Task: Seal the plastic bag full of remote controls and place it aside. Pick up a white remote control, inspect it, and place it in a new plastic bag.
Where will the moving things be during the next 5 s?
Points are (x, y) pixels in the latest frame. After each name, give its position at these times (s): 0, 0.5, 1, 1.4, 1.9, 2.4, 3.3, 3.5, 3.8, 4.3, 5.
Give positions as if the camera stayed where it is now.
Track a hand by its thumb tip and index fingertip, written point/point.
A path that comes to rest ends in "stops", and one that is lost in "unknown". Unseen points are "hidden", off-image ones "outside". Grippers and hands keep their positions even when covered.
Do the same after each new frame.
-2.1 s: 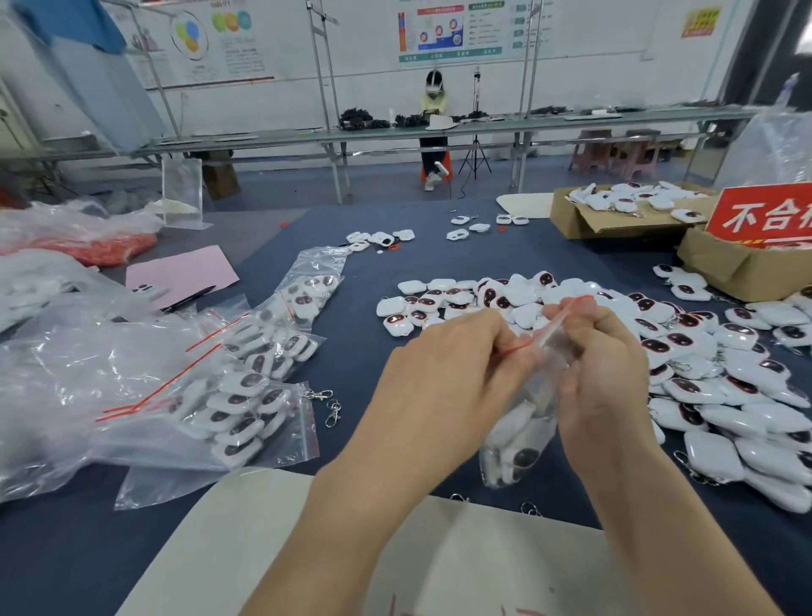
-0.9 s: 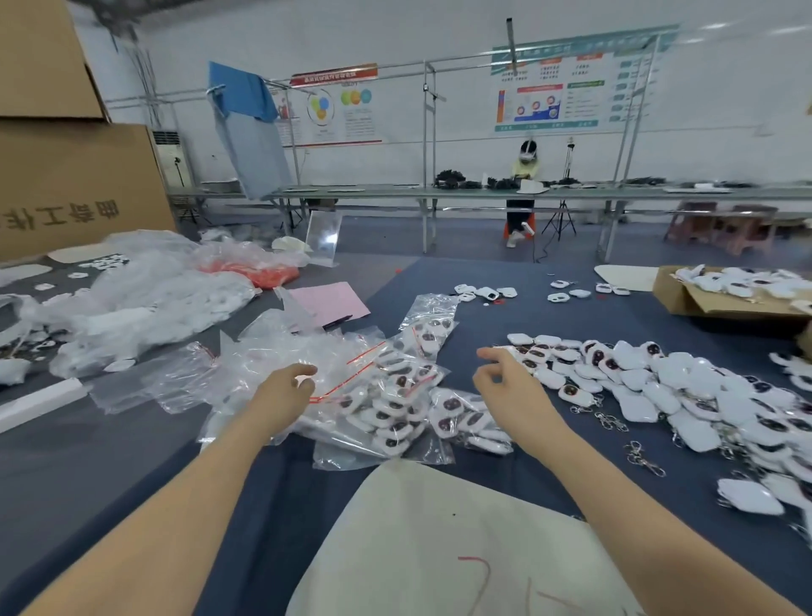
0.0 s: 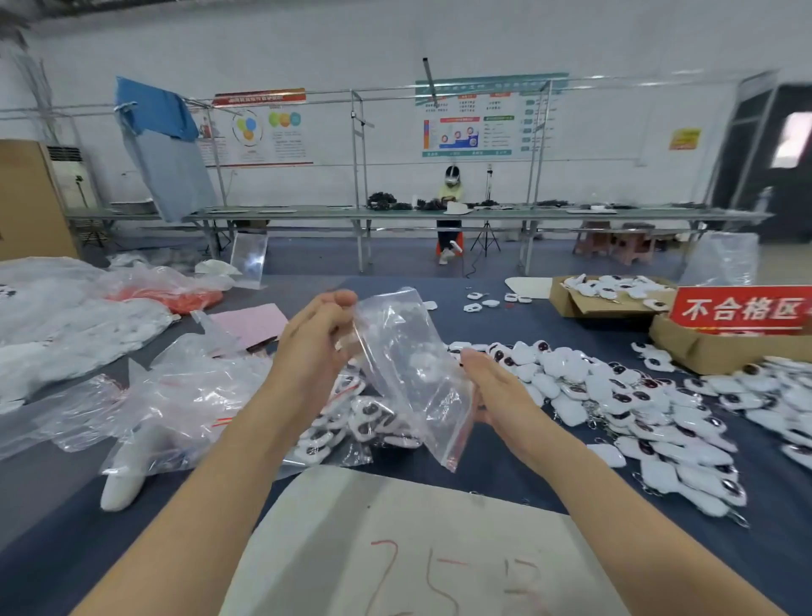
clear zip bag with red seal strip: (412, 375) (491, 421) (531, 465) (527, 487) (543, 518) (550, 547) (549, 575) stops
white keychain remote with dark red button panel: (606, 453) (606, 453) (606, 453) (606, 453) (606, 453) (606, 453) (542, 431) (521, 434) (506, 437) (505, 426) (512, 437)
left hand: (349, 317)/(359, 301) (482, 372)/(483, 369) (492, 446)/(496, 465) (480, 471)/(492, 484) (481, 452)/(483, 503) (497, 497)/(481, 539) (476, 409)/(493, 420) (503, 429)/(513, 428) (493, 425)/(501, 417) (500, 422)/(505, 405) (504, 431)/(517, 428)
right hand: (460, 346)/(446, 352) (558, 370)/(542, 379) (646, 451)/(619, 465) (627, 506)/(618, 500) (629, 476)/(610, 502) (633, 496)/(637, 505) (555, 413)/(539, 424) (531, 420)/(515, 421) (512, 438)/(509, 420) (503, 447)/(497, 427) (517, 438)/(512, 428)

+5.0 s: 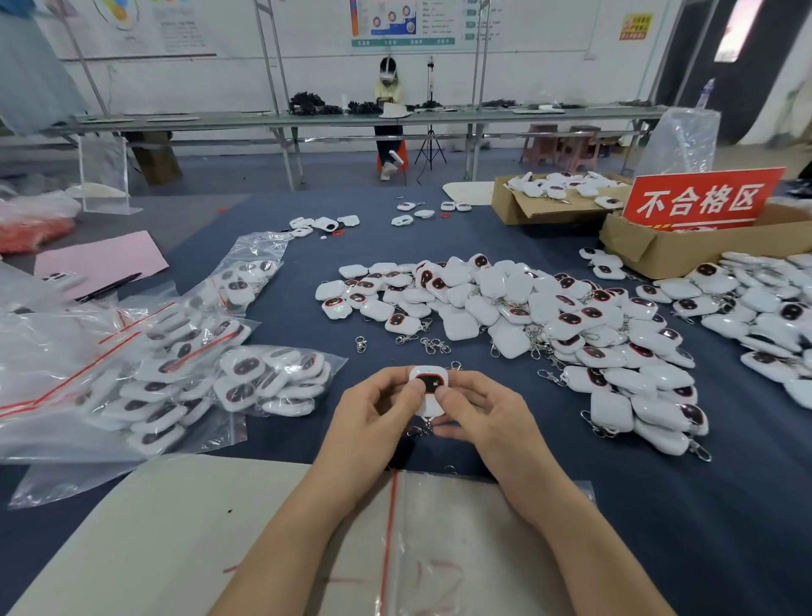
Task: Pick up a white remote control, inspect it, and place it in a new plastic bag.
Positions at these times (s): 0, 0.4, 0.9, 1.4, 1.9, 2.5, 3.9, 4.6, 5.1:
white keychain remote with dark red button panel: (429, 390) (433, 390) (431, 385) (432, 385) (434, 390) (437, 388) (447, 386) (436, 383) (437, 381)
left hand: (419, 382)/(436, 376) (423, 383)/(440, 374) (430, 394)/(441, 370) (433, 393)/(439, 369) (421, 394)/(432, 385) (438, 387)/(443, 379) (431, 373)/(447, 374) (422, 382)/(439, 376) (448, 384)/(446, 358)
right hand: (437, 389)/(428, 377) (439, 382)/(432, 377) (443, 380)/(432, 375) (445, 380)/(434, 373) (439, 396)/(434, 390) (452, 380)/(445, 379) (442, 384)/(446, 372) (450, 383)/(450, 374) (448, 382)/(444, 358)

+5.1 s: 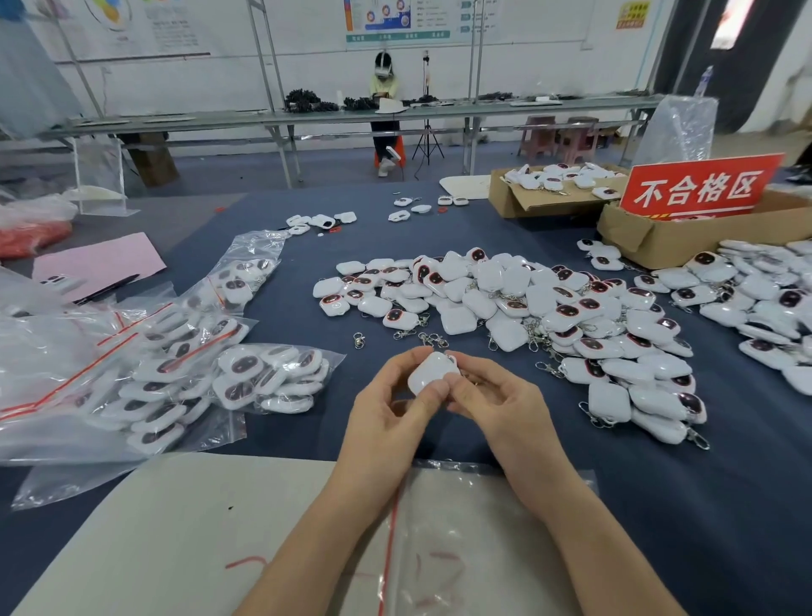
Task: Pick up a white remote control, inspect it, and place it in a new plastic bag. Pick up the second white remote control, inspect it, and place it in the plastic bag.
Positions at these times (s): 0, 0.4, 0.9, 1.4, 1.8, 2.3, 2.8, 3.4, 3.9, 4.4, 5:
clear zip bag with red seal strip: (477, 541) (477, 541) (477, 541) (477, 541) (477, 541) (477, 541) (477, 541) (493, 546) (536, 528) (527, 549) (521, 563)
white keychain remote with dark red button panel: (433, 375) (426, 386) (439, 376) (438, 378) (442, 378) (439, 376) (415, 374) (331, 424) (370, 509) (448, 543) (505, 576)
left hand: (445, 377)/(442, 352) (428, 368)/(432, 364) (425, 379)/(432, 356) (422, 379)/(426, 357) (425, 380)/(430, 363) (426, 385)/(431, 364) (411, 361)/(417, 370) (310, 428)/(346, 408) (384, 520)/(373, 485) (406, 526)/(446, 575) (428, 566)/(453, 575)
right hand: (445, 376)/(440, 351) (438, 383)/(433, 357) (443, 378)/(442, 363) (437, 398)/(452, 389) (445, 394)/(454, 385) (446, 385)/(450, 373) (448, 373)/(432, 364) (428, 466)/(376, 485) (448, 482)/(408, 506) (451, 456)/(420, 476) (441, 458)/(404, 479)

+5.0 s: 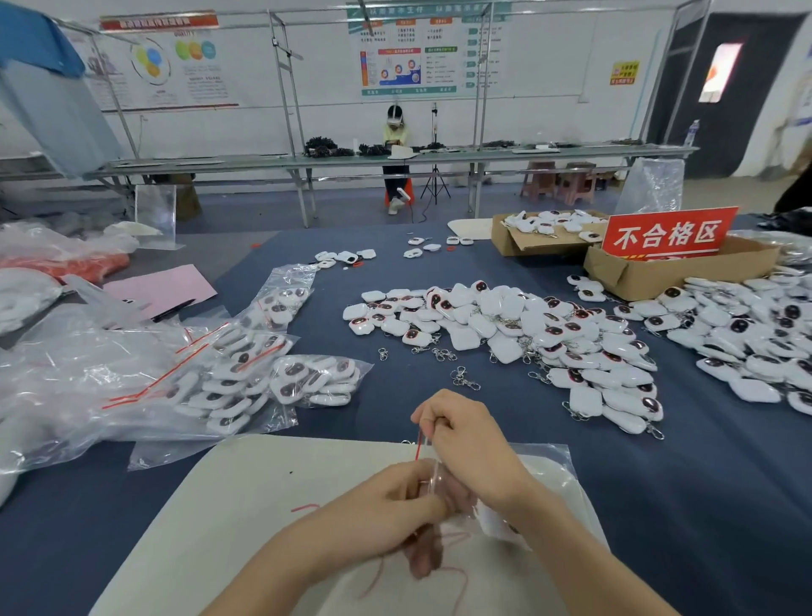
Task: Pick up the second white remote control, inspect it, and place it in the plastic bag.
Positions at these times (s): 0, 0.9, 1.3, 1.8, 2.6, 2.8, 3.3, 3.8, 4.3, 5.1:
clear zip bag with red seal strip: (510, 502) (491, 479) stops
white keychain remote with dark red button panel: (505, 348) (500, 342) (459, 369) (447, 379) (450, 376) stops
left hand: (444, 501)/(462, 508) (396, 353)/(418, 356) (442, 369)/(449, 363) (443, 373)/(448, 374) (450, 379)/(450, 370) (453, 386)/(451, 369) (452, 379)/(458, 367) (453, 380)/(454, 373) (449, 368)/(453, 365) (441, 375)/(455, 372)
right hand: (452, 435)/(426, 444) (503, 351)/(506, 335) (464, 348)/(453, 374) (454, 377)/(443, 364) (457, 374)/(445, 361) (458, 373)/(445, 360) (457, 370)/(450, 354) (455, 378)/(448, 370) (463, 377)/(456, 370) (458, 377)/(453, 365)

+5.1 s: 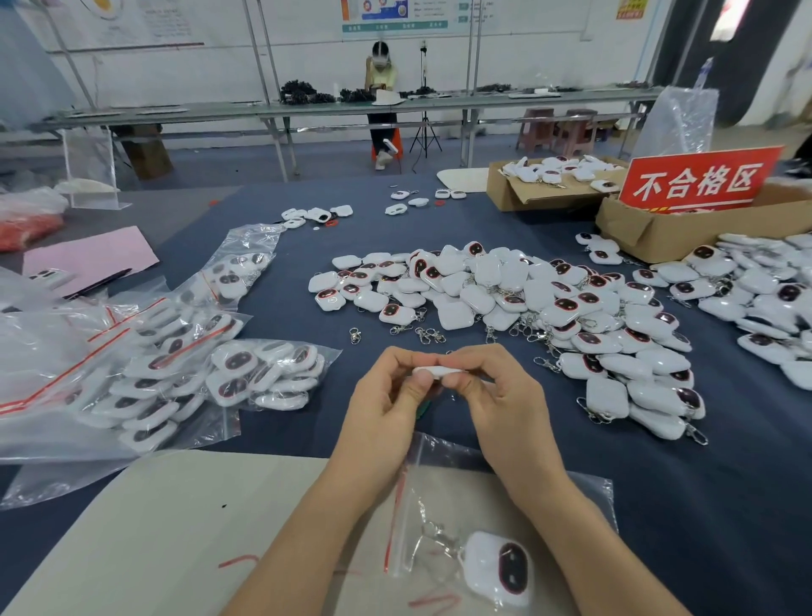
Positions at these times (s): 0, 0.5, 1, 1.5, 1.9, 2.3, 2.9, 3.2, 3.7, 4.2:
clear zip bag with red seal strip: (490, 527) (490, 527) (490, 527) (490, 527) (490, 527) (490, 527) (490, 527) (500, 530) (506, 516) (479, 505)
white keychain remote with dark red button panel: (438, 372) (433, 370) (441, 364) (437, 378) (436, 376) (443, 366) (369, 378) (370, 452) (477, 502) (467, 495)
left hand: (424, 370)/(442, 366) (430, 361)/(443, 363) (431, 363)/(437, 354) (430, 379)/(436, 352) (420, 383)/(436, 380) (444, 375)/(443, 350) (366, 387)/(368, 365) (359, 460)/(373, 444) (426, 479)/(450, 493) (367, 381)/(385, 366)
right hand: (446, 373)/(439, 361) (449, 372)/(447, 360) (450, 369)/(448, 360) (448, 384)/(447, 363) (449, 397)/(451, 391) (442, 389)/(446, 376) (437, 392)/(402, 390) (435, 426)/(412, 457) (434, 420)/(410, 434) (522, 362)/(512, 330)

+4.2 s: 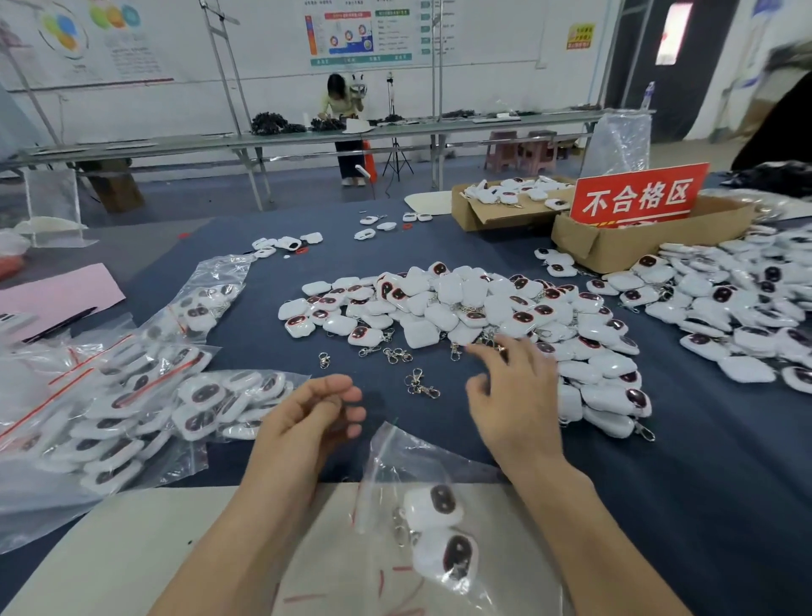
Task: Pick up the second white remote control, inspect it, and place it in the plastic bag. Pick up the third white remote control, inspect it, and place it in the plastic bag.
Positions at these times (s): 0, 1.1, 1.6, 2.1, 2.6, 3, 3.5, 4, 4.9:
white keychain remote with dark red button panel: hidden (436, 377) (379, 387) (393, 395) (392, 395) (391, 397) (388, 388) (384, 394) (400, 392)
left hand: (333, 404)/(349, 389) (362, 384)/(383, 381) (372, 378)/(394, 387) (384, 384)/(408, 377) (398, 403)/(406, 388) (398, 405)/(404, 391) (391, 390)/(398, 373) (376, 412)/(388, 383) (388, 388)/(388, 384)
right hand: (482, 375)/(472, 345) (438, 387)/(446, 373) (390, 390)/(393, 375) (402, 387)/(395, 385) (400, 389)/(394, 390) (401, 391)/(393, 388) (400, 394)/(391, 389) (385, 405)/(387, 377) (402, 398)/(405, 389)

